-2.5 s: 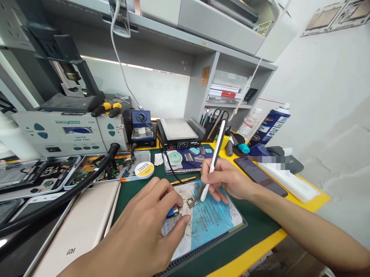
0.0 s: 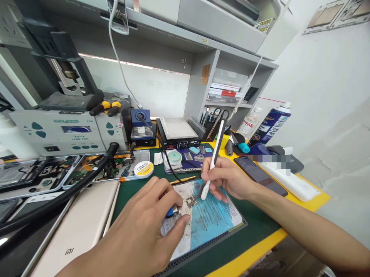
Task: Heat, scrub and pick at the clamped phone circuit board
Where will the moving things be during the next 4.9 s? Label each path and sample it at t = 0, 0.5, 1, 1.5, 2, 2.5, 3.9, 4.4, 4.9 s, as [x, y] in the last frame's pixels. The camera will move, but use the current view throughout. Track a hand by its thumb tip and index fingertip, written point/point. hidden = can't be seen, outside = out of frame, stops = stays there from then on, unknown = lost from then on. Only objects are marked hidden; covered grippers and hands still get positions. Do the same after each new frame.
right hand: [201, 177]/[209, 178] [196, 176]/[206, 176] [196, 177]/[206, 178] [195, 178]/[206, 181] [195, 178]/[205, 182] [194, 182]/[203, 184] [197, 175]/[205, 182] [197, 175]/[205, 184] [196, 178]/[205, 187]

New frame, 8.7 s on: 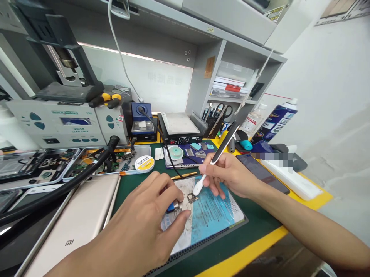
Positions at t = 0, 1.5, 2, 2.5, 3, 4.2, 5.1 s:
right hand: [198, 173]/[206, 176] [200, 169]/[210, 171] [200, 171]/[209, 172] [199, 172]/[208, 173] [200, 171]/[208, 172] [201, 172]/[208, 173] [204, 163]/[211, 166]

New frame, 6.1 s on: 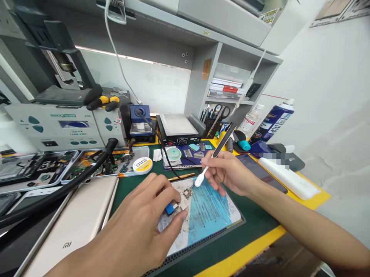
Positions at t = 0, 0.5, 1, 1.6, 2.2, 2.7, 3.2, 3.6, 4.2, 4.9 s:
black and white toothbrush: [215, 155] [216, 152] [218, 152] [219, 154] [220, 154] [226, 151] [226, 150] [229, 149] [224, 156] [211, 159]
phone circuit board with blue patch: [177, 203] [177, 200] [178, 200] [178, 199] [178, 190] [177, 182] [178, 184] [184, 199] [184, 203] [180, 192]
left hand: [180, 208]/[180, 207] [174, 205]/[174, 205] [172, 204]/[179, 201] [173, 202]/[178, 199] [174, 182]/[172, 192] [175, 173]/[161, 198] [176, 174]/[164, 202] [182, 206]/[180, 197] [180, 211]/[183, 204] [181, 200]/[177, 188]
right hand: [200, 164]/[208, 169] [202, 156]/[208, 164] [205, 159]/[210, 166] [205, 161]/[212, 166] [208, 154]/[215, 162] [213, 149]/[218, 164] [213, 149]/[217, 164] [213, 150]/[221, 160] [206, 166]/[214, 171] [198, 188]/[206, 187]

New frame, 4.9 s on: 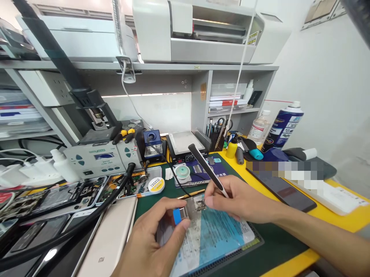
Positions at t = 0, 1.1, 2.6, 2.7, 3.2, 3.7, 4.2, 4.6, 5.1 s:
black and white toothbrush: [213, 177] [212, 176] [213, 177] [212, 176] [224, 172] [220, 176] [217, 179] [218, 178] [216, 181]
phone circuit board with blue patch: [187, 211] [190, 211] [191, 211] [191, 211] [189, 214] [190, 220] [185, 225] [189, 224] [189, 224]
left hand: [188, 218]/[185, 207] [189, 219]/[188, 207] [188, 221]/[191, 206] [189, 221]/[191, 207] [185, 219]/[188, 208] [180, 222]/[188, 219] [182, 227]/[194, 224] [181, 226]/[194, 228] [180, 227]/[195, 228]
right hand: [203, 206]/[212, 205] [202, 205]/[214, 206] [202, 201]/[213, 205] [201, 203]/[213, 205] [212, 169]/[214, 192] [207, 173]/[209, 187] [201, 186]/[212, 202] [200, 185]/[214, 197] [200, 187]/[214, 197]

